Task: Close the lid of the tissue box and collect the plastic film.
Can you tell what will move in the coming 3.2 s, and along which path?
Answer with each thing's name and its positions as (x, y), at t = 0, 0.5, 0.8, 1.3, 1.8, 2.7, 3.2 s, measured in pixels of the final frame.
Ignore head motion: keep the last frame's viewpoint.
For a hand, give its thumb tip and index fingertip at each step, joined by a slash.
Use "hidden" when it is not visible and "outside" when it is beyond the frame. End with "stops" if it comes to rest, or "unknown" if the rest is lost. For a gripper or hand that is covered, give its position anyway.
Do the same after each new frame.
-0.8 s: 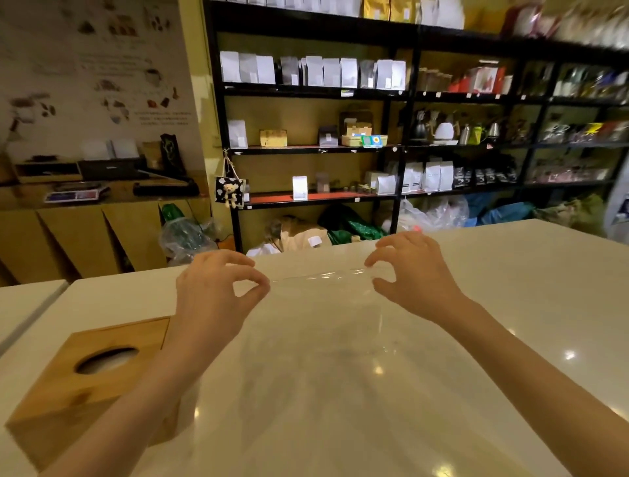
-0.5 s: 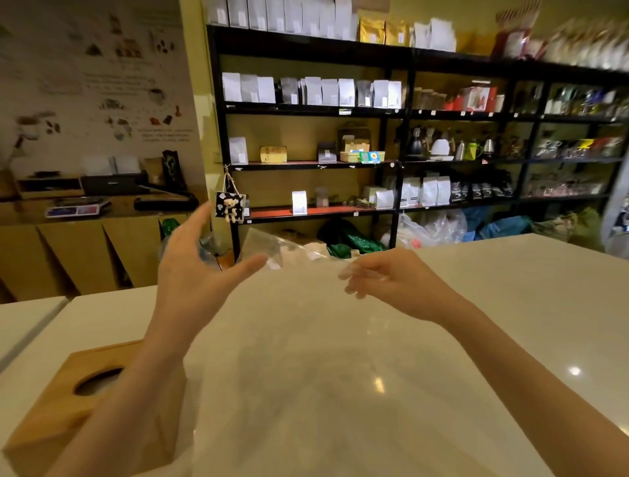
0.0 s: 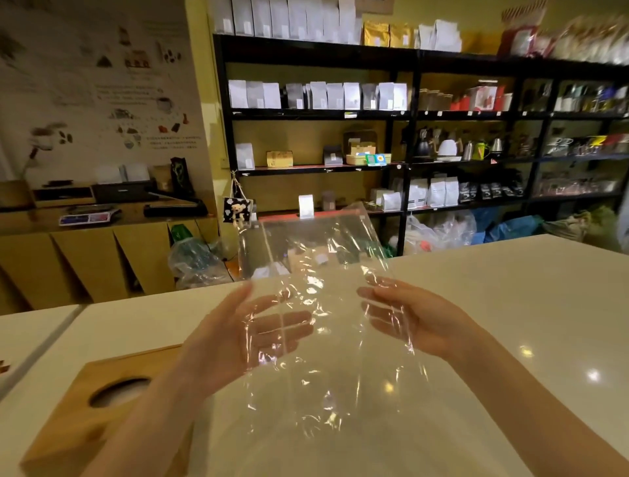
clear plastic film: (326, 317) (317, 318) (318, 332) (321, 348) (299, 422) outside outside
left hand: (265, 290)/(301, 298) (271, 315)/(262, 286) (259, 303)/(246, 266) (275, 328)/(274, 312) (219, 401)/(218, 406) outside outside
right hand: (370, 293)/(360, 282) (361, 309)/(357, 300) (366, 295)/(364, 273) (368, 335)/(361, 305) (371, 351)/(363, 353) outside outside

